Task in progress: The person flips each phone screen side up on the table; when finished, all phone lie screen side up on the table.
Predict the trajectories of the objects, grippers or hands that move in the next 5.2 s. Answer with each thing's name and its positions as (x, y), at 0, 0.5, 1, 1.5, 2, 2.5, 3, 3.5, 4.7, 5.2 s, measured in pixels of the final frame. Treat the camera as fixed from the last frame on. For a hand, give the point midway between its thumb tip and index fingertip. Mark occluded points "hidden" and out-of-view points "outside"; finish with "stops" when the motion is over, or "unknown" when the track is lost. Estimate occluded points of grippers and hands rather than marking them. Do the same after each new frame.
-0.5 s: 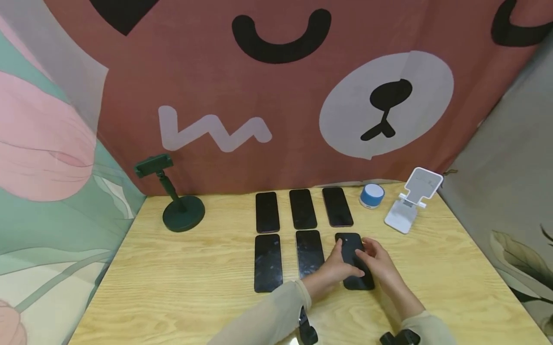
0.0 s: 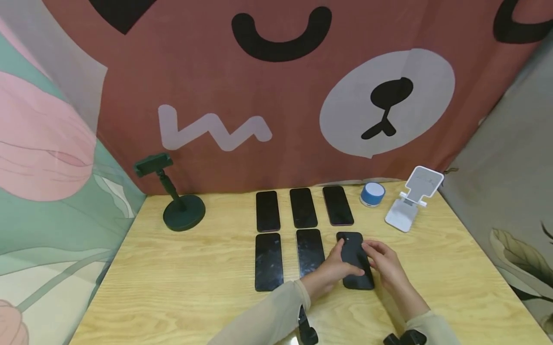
black smartphone: (355, 260) (355, 258) (355, 259) (355, 256) (355, 251) (351, 244) (349, 243) (348, 242) stops
left hand: (358, 254) (353, 252) (352, 250) (348, 249) (347, 247) (342, 240) (341, 238) (342, 235) (342, 239) (339, 241)
right hand: (366, 244) (367, 241) (364, 249) (360, 244) (361, 238) (359, 239) (351, 239) (350, 237) (351, 233) (357, 233)

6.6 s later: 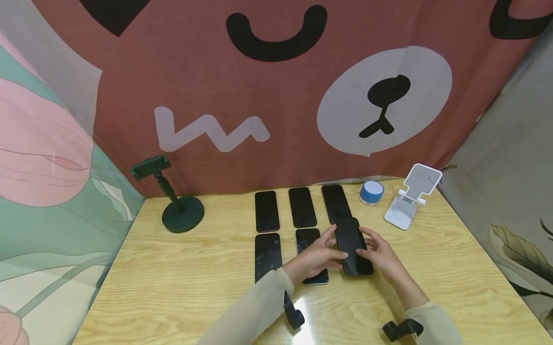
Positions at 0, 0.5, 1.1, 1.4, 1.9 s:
left hand: (344, 239) (350, 245) stops

